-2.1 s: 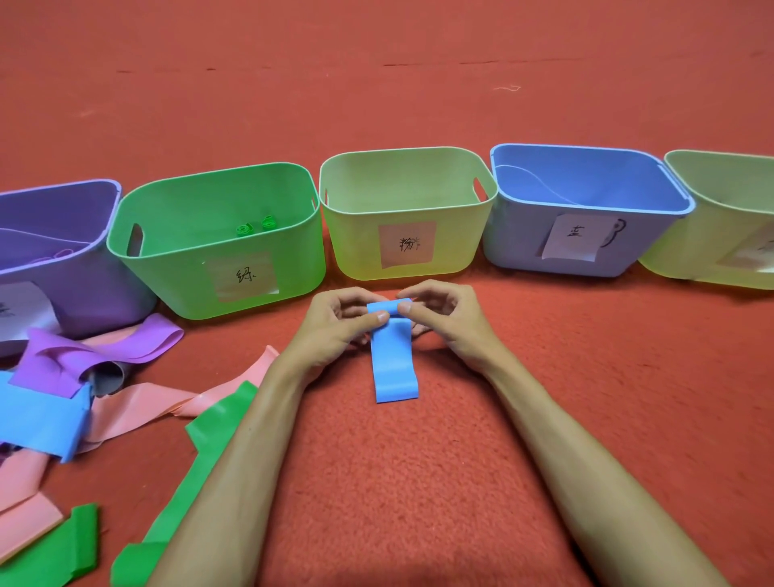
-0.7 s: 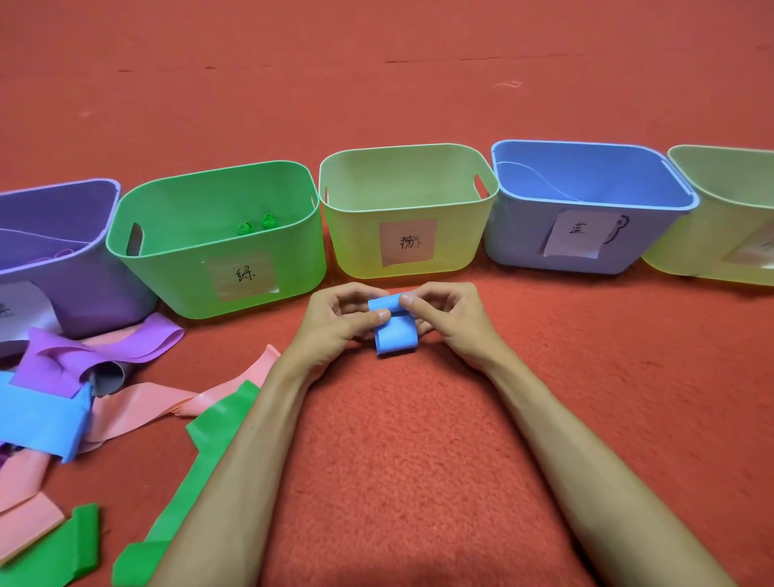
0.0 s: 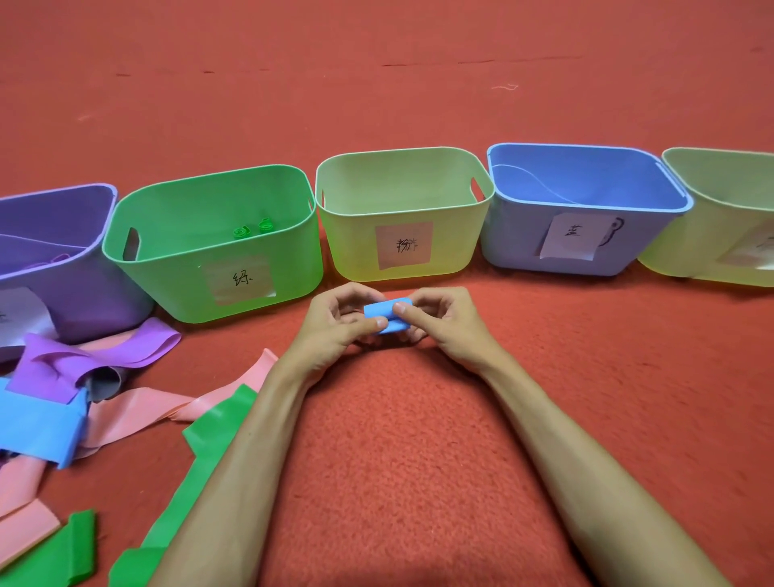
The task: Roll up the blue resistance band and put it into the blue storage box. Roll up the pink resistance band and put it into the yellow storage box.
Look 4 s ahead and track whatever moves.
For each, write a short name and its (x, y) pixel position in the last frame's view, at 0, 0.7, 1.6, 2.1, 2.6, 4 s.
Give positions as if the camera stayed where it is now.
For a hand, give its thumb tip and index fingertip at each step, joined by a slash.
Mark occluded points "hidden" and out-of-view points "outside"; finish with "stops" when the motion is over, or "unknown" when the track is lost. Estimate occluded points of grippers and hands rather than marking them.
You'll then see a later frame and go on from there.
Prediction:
blue resistance band: (388, 315) (410, 302) (569, 162) hidden hidden hidden
pink resistance band: (163, 403) (163, 403) hidden hidden hidden (158, 418)
left hand: (389, 326)/(383, 305) (411, 320)/(402, 308) (570, 172)/(569, 160) (525, 205)/(535, 196) (530, 202)/(534, 192) (112, 465)/(100, 431)
right hand: (400, 307)/(397, 313) (415, 316)/(418, 298) (573, 175)/(579, 167) (547, 215)/(542, 210) (551, 217)/(548, 213) (249, 370)/(263, 365)

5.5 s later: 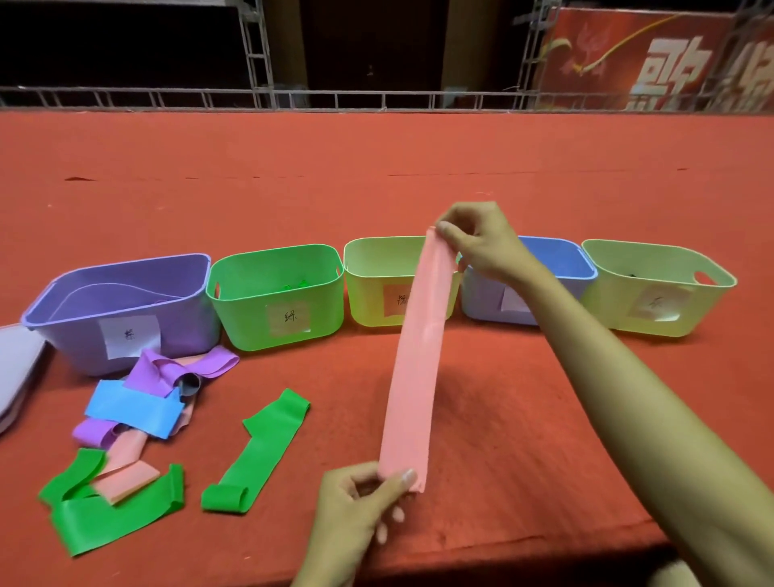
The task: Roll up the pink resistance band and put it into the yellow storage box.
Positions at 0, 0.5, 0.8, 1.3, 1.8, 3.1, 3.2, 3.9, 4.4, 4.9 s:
pink resistance band: (416, 361) (413, 397) (411, 442) (408, 452) (410, 450) (409, 449) (410, 449) (410, 450) (411, 439) (412, 435)
left hand: (421, 470)/(413, 484) (432, 496)/(427, 524) (437, 546)/(409, 572) (392, 339)/(393, 337) (397, 330)/(387, 356) (397, 348)/(397, 347) (397, 347)/(396, 346) (400, 350)/(399, 352) (398, 350)/(399, 354) (398, 352)/(400, 360)
right hand: (442, 228)/(437, 237) (413, 286)/(410, 295) (398, 343)/(397, 351) (405, 348)/(401, 343) (407, 345)/(406, 341) (405, 346)/(405, 351) (405, 347)/(405, 351) (405, 350)/(407, 352) stops

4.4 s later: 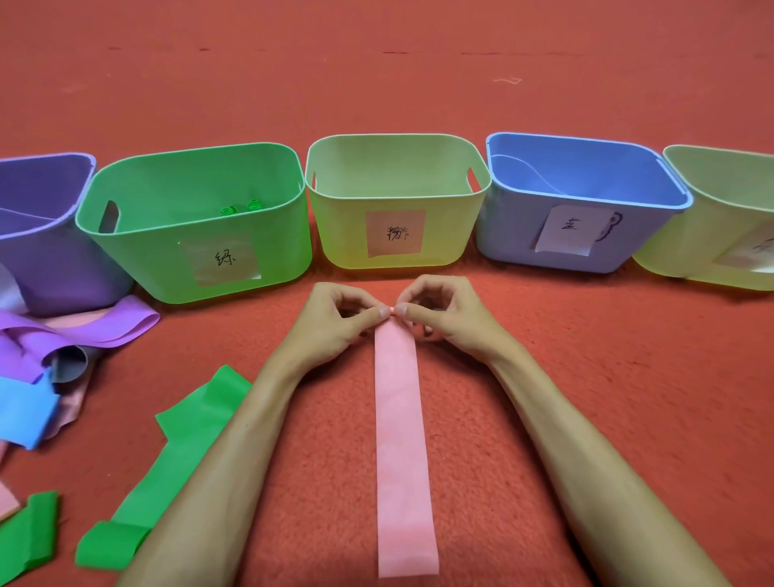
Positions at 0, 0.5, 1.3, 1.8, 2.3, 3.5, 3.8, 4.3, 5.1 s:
pink resistance band: (402, 436) (403, 430) (404, 424) (404, 415) (401, 407) (401, 397) (403, 391) (402, 382) (406, 366)

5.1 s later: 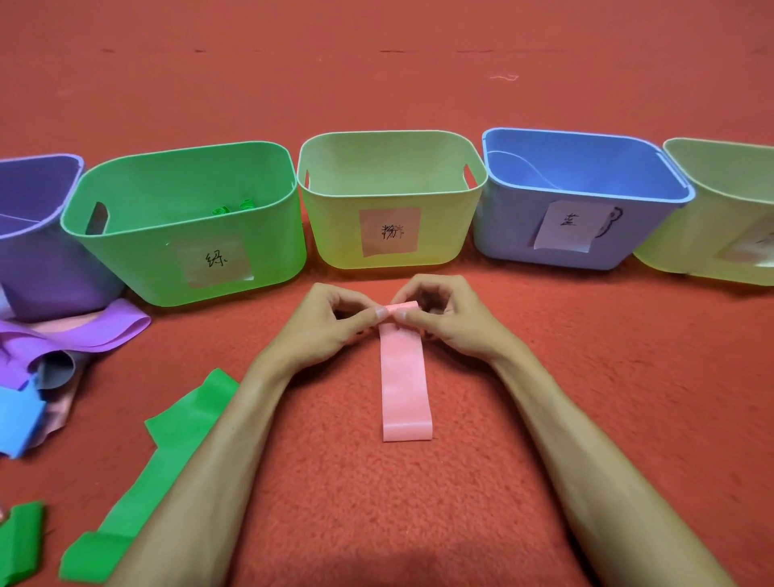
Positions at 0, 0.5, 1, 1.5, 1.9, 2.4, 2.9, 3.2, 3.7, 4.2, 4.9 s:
pink resistance band: (403, 368) (401, 363) (401, 357) (402, 354) (401, 351) (399, 339) (400, 335) (397, 333) (398, 326) (399, 320) (396, 309)

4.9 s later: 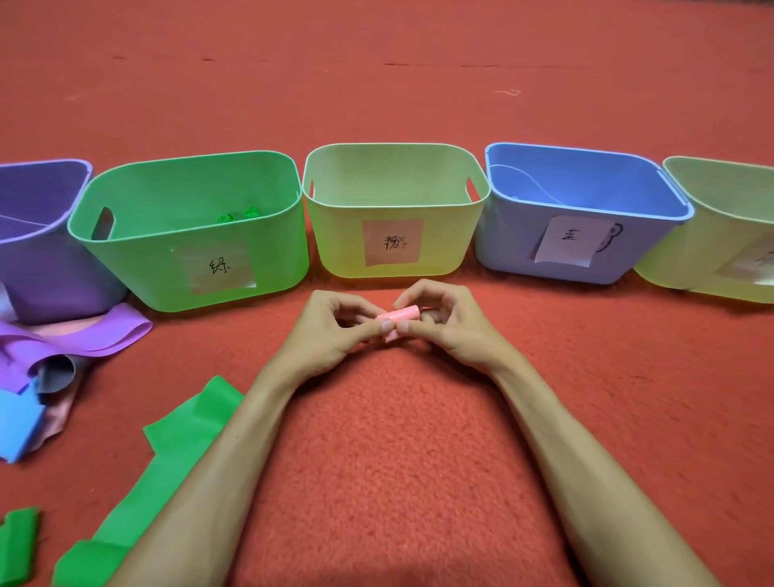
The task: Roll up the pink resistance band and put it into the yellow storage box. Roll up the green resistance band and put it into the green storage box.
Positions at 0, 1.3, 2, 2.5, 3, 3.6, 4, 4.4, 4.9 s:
pink resistance band: (398, 320) (241, 227) (148, 151) (327, 141) hidden hidden hidden hidden hidden
green resistance band: (163, 470) (163, 470) (163, 470) (163, 470) (163, 470) (163, 470) (163, 470) (155, 496) (247, 470)
left hand: (391, 325)/(392, 321) (239, 239)/(236, 220) (150, 159)/(152, 159) (332, 147)/(320, 148) (356, 201)/(352, 171) (355, 213)/(355, 182) (231, 161)/(221, 195) (161, 497)/(106, 481) (189, 517)/(160, 535)
right hand: (394, 322)/(397, 308) (226, 225)/(254, 211) (158, 179)/(169, 157) (333, 158)/(335, 149) (369, 203)/(358, 197) (380, 212)/(368, 199) (302, 141)/(317, 174) (206, 412)/(227, 411) (315, 381)/(338, 335)

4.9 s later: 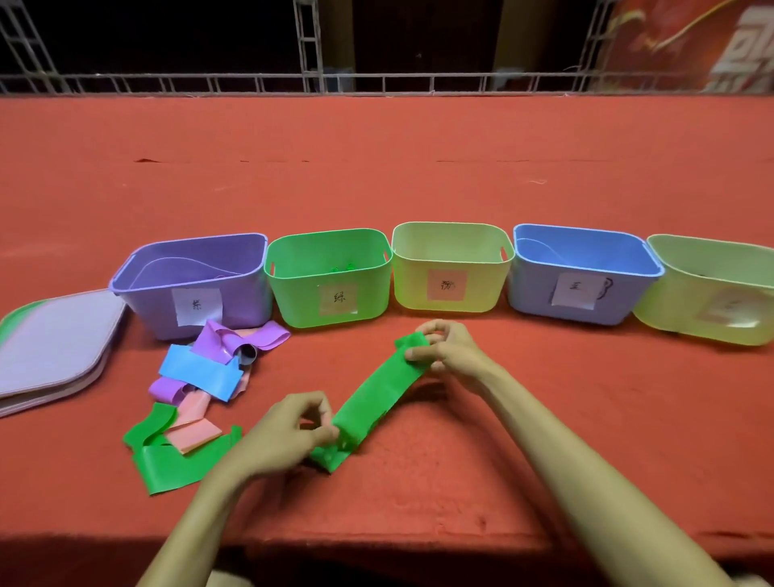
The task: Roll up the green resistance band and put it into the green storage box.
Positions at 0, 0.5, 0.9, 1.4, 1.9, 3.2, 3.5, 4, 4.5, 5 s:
green resistance band: (373, 399) (391, 406) (380, 412) (416, 328) (452, 416) (458, 440) stops
left hand: (331, 434)/(322, 434) (350, 449)/(349, 412) (336, 449)/(343, 443) (404, 245)/(407, 236) (440, 324)/(438, 316) (439, 319)/(437, 316) (438, 314)/(441, 328) (436, 311)/(441, 324) (439, 321)/(441, 324) (441, 328)/(440, 323)
right hand: (403, 363)/(417, 338) (481, 338)/(482, 329) (387, 413)/(392, 404) (425, 387)/(421, 387) (468, 478)/(473, 500) (447, 315)/(448, 322) (448, 314)/(448, 319) (449, 316)/(448, 318) (448, 324)/(448, 318) (447, 324)/(445, 327)

